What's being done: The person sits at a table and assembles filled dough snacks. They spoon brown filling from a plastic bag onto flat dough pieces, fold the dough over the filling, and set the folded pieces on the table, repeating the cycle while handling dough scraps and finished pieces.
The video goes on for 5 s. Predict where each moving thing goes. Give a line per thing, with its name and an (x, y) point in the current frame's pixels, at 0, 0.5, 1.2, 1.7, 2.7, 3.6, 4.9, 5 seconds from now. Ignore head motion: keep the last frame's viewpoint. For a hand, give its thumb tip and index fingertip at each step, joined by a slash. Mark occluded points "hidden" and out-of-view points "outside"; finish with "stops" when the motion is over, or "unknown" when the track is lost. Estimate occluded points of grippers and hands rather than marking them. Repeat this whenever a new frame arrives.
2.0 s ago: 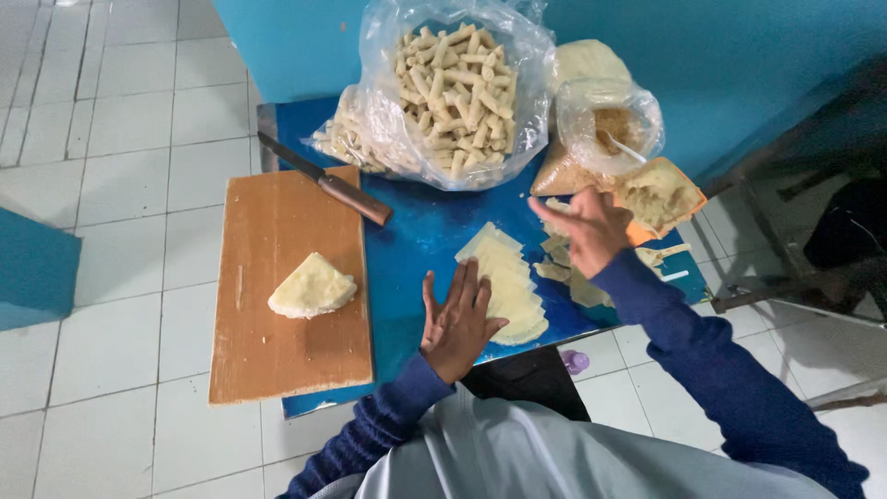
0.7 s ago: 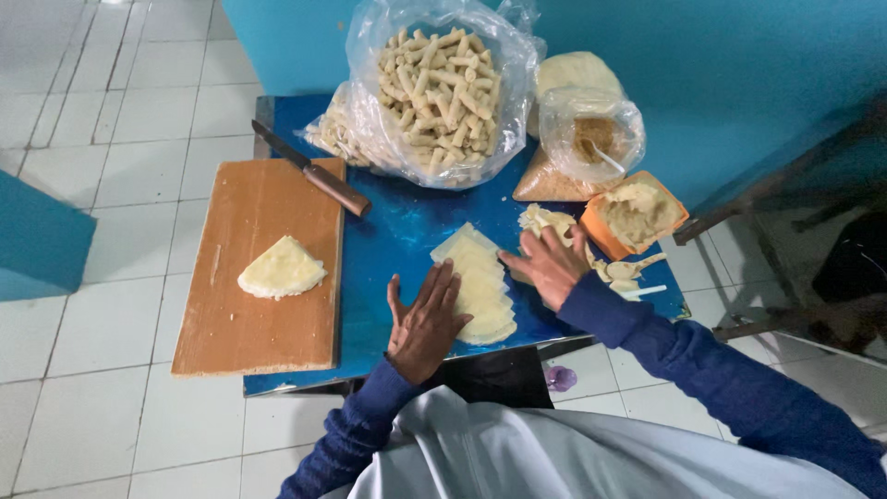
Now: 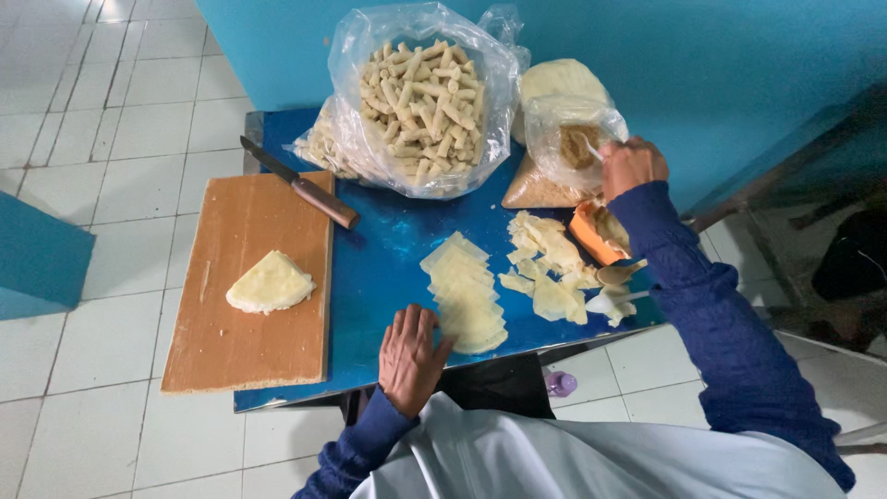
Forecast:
white plastic spoon: (592, 148) (575, 148) (540, 257) (494, 326) (607, 167) (591, 161) stops
left hand: (451, 335)/(433, 326) (453, 338)/(443, 333) (451, 339)/(438, 320) (459, 341)/(449, 325) (465, 351)/(461, 322) (471, 357)/(464, 331) (467, 327)/(466, 324) (466, 326)/(468, 323)
right hand: (605, 153)/(598, 145) (584, 145)/(577, 138) (579, 271)/(568, 262) (546, 340)/(522, 322) (644, 201)/(631, 179) (512, 333)/(511, 328) (491, 322)/(487, 313) (491, 329)/(482, 318)

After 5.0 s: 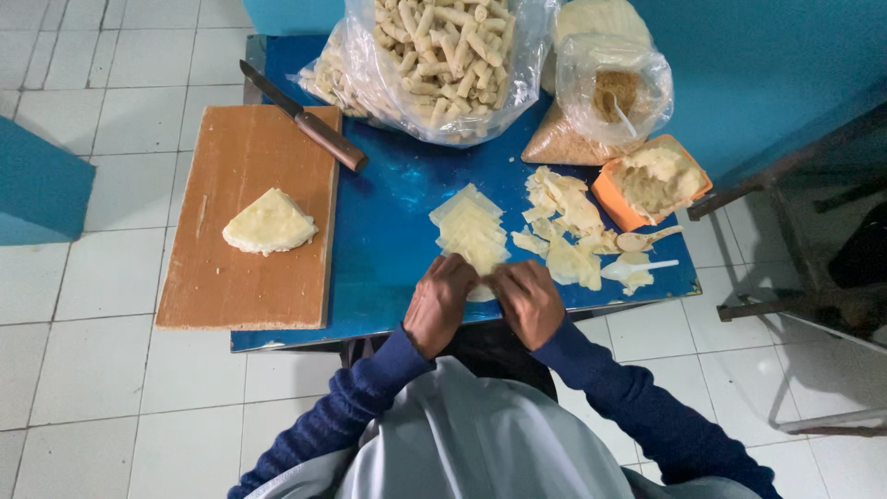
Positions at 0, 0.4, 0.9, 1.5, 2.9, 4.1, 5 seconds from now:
white plastic spoon: (622, 116) (622, 116) (622, 116) (622, 116) (622, 116) (606, 106) (603, 106)
left hand: (470, 284)/(473, 281) (474, 293)/(473, 287) (477, 289)/(474, 280) (471, 320)/(474, 291) (482, 327)/(494, 291) (456, 286)/(449, 280) (450, 295)/(457, 278)
right hand: (496, 289)/(488, 277) (496, 294)/(494, 283) (491, 287)/(490, 275) (505, 288)/(488, 261) (649, 118)/(639, 110) (614, 107)/(623, 107) (611, 105)/(613, 102)

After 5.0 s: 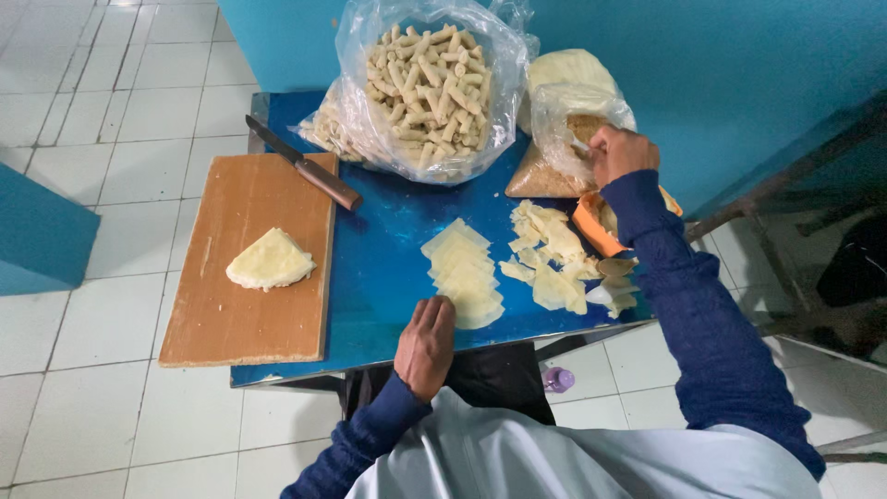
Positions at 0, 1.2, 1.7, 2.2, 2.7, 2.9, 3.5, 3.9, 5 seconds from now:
white plastic spoon: (581, 144) (545, 231) (490, 303) (490, 306) (507, 293) (575, 218) (595, 140) (605, 151) (605, 151)
left hand: (445, 326)/(451, 309) (450, 312)/(440, 289) (461, 310)/(449, 282) (458, 308)/(447, 278) (459, 312)/(453, 284) (466, 332)/(458, 293) (461, 319)/(458, 300) (459, 317)/(457, 303) (469, 332)/(467, 309)
right hand: (588, 143)/(589, 140) (575, 246)/(573, 238) (533, 309)/(522, 303) (541, 310)/(520, 302) (548, 298)/(546, 290) (607, 236)/(605, 226) (633, 133)/(625, 128) (575, 209)/(567, 202) (492, 316)/(486, 306)

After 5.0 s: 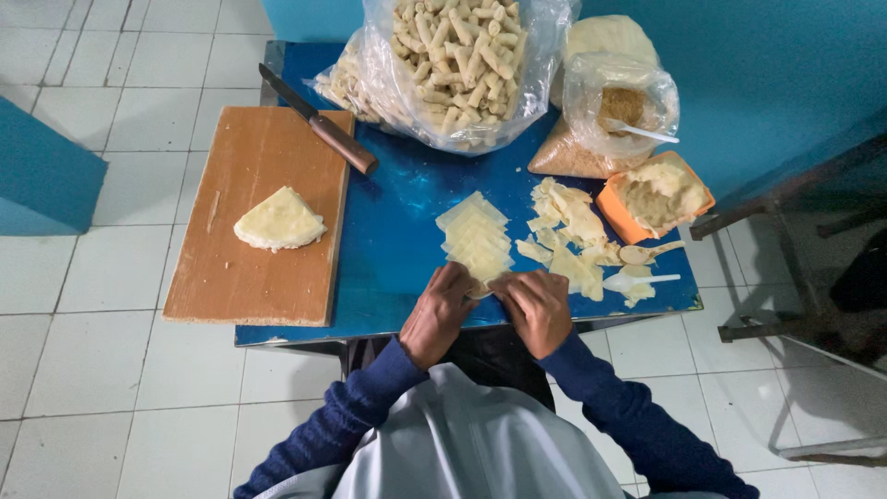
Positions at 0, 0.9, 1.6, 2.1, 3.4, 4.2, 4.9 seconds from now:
white plastic spoon: (638, 130) (638, 130) (638, 130) (638, 130) (626, 132) (618, 119) (594, 184)
thin dough wrapper: (481, 284) (484, 279) (485, 281) (493, 240) hidden hidden hidden
left hand: (475, 308)/(475, 286) (475, 285)/(474, 283) (479, 271)/(477, 269) (482, 321)/(479, 290) (468, 287)/(459, 277) (458, 276)/(455, 272) (454, 272)/(455, 267)
right hand: (500, 294)/(495, 284) (492, 287)/(493, 277) (511, 297)/(495, 275) (516, 255)/(482, 224) (648, 126)/(648, 129) (627, 118)/(628, 114) (621, 198)/(614, 190)

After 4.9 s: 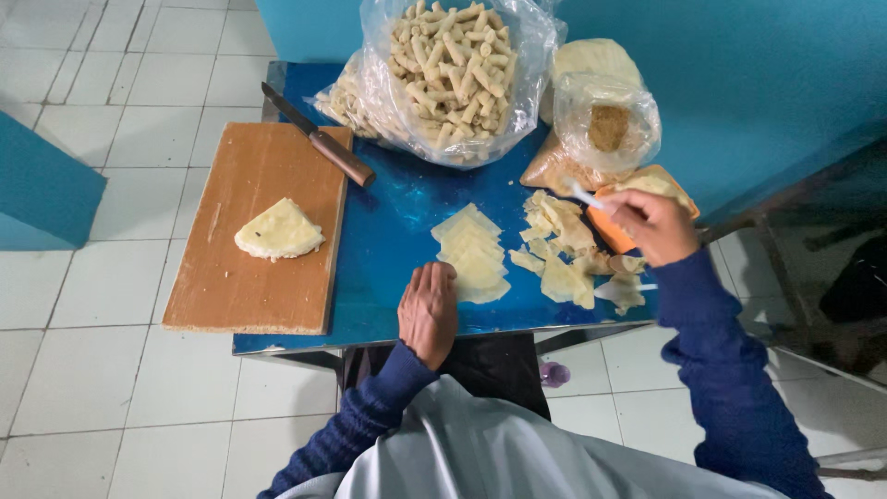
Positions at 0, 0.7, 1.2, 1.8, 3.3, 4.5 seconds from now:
white plastic spoon: (585, 197) (495, 282) (496, 279) (615, 145) stops
left hand: (449, 283)/(450, 278) (462, 284)/(450, 254) (463, 284)/(456, 256) (466, 302)/(465, 275) (463, 281)/(468, 275) (468, 267)/(468, 270)
right hand: (611, 211)/(604, 203) (536, 292)/(524, 283) (541, 285)/(529, 279) (596, 194)/(587, 180) (494, 272)/(494, 268) (482, 278)/(484, 271)

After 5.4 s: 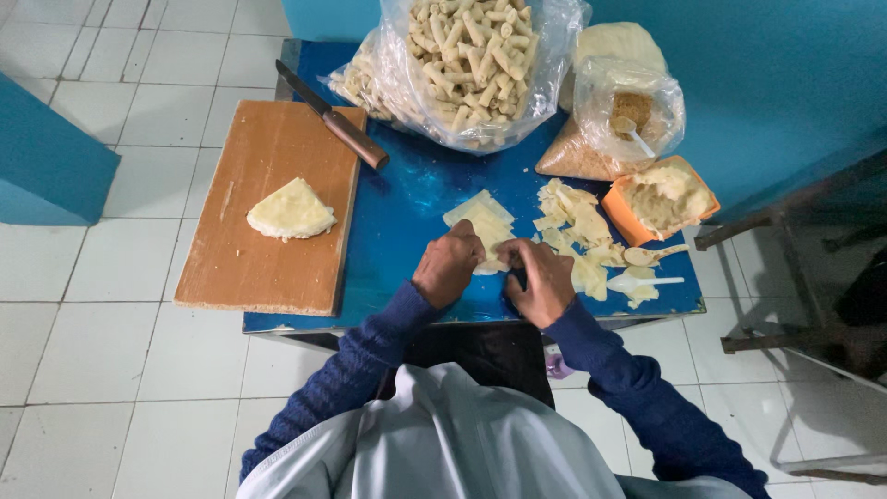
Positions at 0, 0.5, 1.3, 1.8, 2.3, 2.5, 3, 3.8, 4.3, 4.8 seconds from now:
thin dough wrapper: (489, 261) (491, 260) (490, 260) (488, 260) (486, 267) (489, 264) (490, 218) (514, 62) hidden hidden
left hand: (476, 253)/(479, 256) (475, 252)/(478, 258) (482, 262)/(476, 260) (480, 262)/(483, 253) (468, 306)/(483, 273) (467, 307)/(482, 273) (470, 308)/(484, 281) (494, 315)/(497, 277) (490, 316)/(498, 281) (463, 277)/(446, 259)
right hand: (506, 276)/(502, 250) (503, 274)/(502, 248) (497, 267)/(498, 258) (496, 263)/(497, 256) (512, 275)/(496, 255) (508, 277)/(495, 252) (511, 245)/(482, 210) (540, 80)/(550, 30) (639, 135)/(641, 137) (634, 122)/(633, 122)

